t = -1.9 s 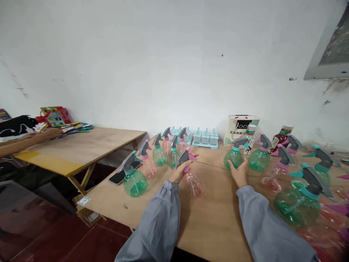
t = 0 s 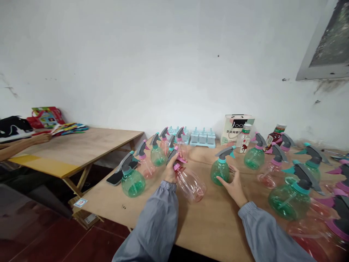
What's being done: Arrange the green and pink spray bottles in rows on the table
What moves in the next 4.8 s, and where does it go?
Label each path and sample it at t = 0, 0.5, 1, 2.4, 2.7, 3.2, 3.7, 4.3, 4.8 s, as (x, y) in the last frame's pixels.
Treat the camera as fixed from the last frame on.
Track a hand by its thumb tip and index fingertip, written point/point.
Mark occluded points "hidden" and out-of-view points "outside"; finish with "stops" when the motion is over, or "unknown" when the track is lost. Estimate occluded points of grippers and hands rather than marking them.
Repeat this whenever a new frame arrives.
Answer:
pink spray bottle: (188, 181) (161, 170) (164, 168) stops
green spray bottle with teal collar: (220, 170) (220, 170) (216, 172) (194, 190) (196, 190) (193, 193) (191, 192) (188, 192) (153, 189)
pink spray bottle: (317, 234) (317, 234) (317, 234) (258, 217) (227, 173) stops
left hand: (180, 153)/(181, 156) (168, 153)/(160, 147) (186, 167)/(170, 155) (198, 170)/(201, 163) (194, 167)/(196, 164) (187, 164)/(190, 167) unknown
right hand: (217, 176)/(229, 166) (217, 176)/(229, 166) (214, 179)/(224, 167) (252, 225)/(267, 203) (221, 179)/(230, 165) stops

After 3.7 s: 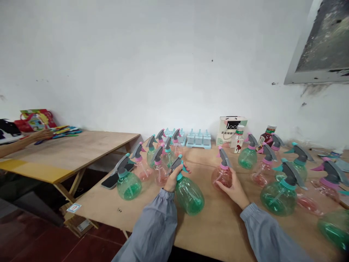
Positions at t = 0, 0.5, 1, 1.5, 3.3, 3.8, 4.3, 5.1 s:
green spray bottle with teal collar: (187, 192) (184, 192) (149, 190) (151, 186) stops
pink spray bottle: (222, 174) (222, 174) (222, 174) (223, 174) (206, 185) (195, 174) (194, 157) (194, 150)
green spray bottle with teal collar: (279, 194) (279, 194) (279, 194) (279, 194) (279, 194) (279, 194) (248, 181) (224, 175)

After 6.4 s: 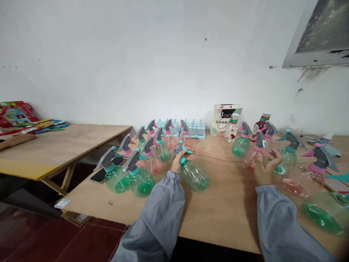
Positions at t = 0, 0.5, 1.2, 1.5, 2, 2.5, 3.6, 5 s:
green spray bottle with teal collar: (194, 172) (193, 173) (184, 163) (182, 157) (182, 151) (178, 147) stops
pink spray bottle: (254, 156) (254, 156) (256, 156) (241, 158) (227, 160) (205, 170) (194, 175) (183, 177)
green spray bottle with pink collar: (241, 143) (241, 143) (241, 143) (241, 143) (241, 143) (241, 143) (230, 160) (229, 161)
left hand: (185, 148)/(187, 149) (185, 147)/(186, 150) (193, 151)/(183, 141) (188, 151)/(178, 142) (188, 146)/(174, 139) (211, 164)/(200, 145) (189, 149)/(189, 153) (193, 154)/(192, 156)
right hand: (257, 156)/(270, 149) (256, 155)/(267, 149) (246, 154)/(261, 148) (234, 157)/(245, 151) (221, 164)/(229, 153) (205, 178)/(208, 160) (223, 168)/(236, 156) (223, 167)/(235, 156)

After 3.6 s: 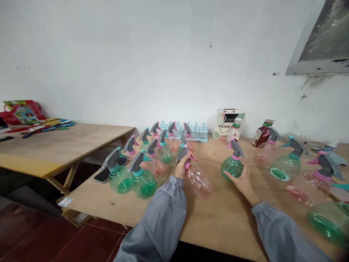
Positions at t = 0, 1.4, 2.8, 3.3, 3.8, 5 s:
pink spray bottle: (197, 178) (187, 180) (175, 167) stops
green spray bottle with pink collar: (232, 165) (232, 166) (210, 178) (207, 186) (206, 188) (205, 194)
green spray bottle with teal collar: (331, 221) (331, 221) (331, 221) hidden hidden (238, 170)
left hand: (192, 153)/(193, 156) (196, 157)/(195, 160) (210, 162)/(202, 153) (206, 162)/(204, 157) (199, 158)/(200, 163) (201, 164)/(203, 168)
right hand: (225, 172)/(238, 161) (226, 172)/(238, 161) (225, 192)/(233, 173) unknown

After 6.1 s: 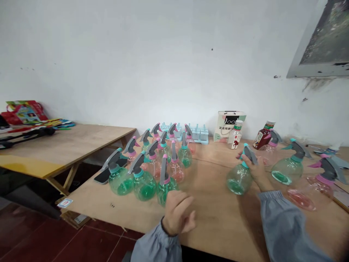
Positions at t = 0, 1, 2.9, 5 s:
green spray bottle with teal collar: (240, 176) (232, 179) (205, 147) (209, 146)
left hand: (194, 203)/(190, 191) (206, 217)/(205, 198) (206, 151)/(197, 144) (212, 162)/(214, 165)
right hand: (239, 154)/(239, 155) (237, 157)/(233, 155) (299, 173)/(325, 166) unknown

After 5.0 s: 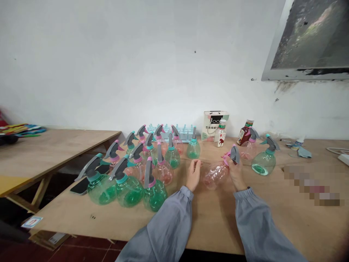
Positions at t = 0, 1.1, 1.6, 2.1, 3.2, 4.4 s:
green spray bottle with teal collar: (264, 160) (264, 160) (249, 172) (223, 179) (223, 183) (188, 184)
left hand: (198, 160)/(200, 163) (198, 165)/(188, 154) (194, 162)/(183, 152) (194, 164)/(189, 155) (195, 164)/(191, 156) (191, 188)/(182, 173)

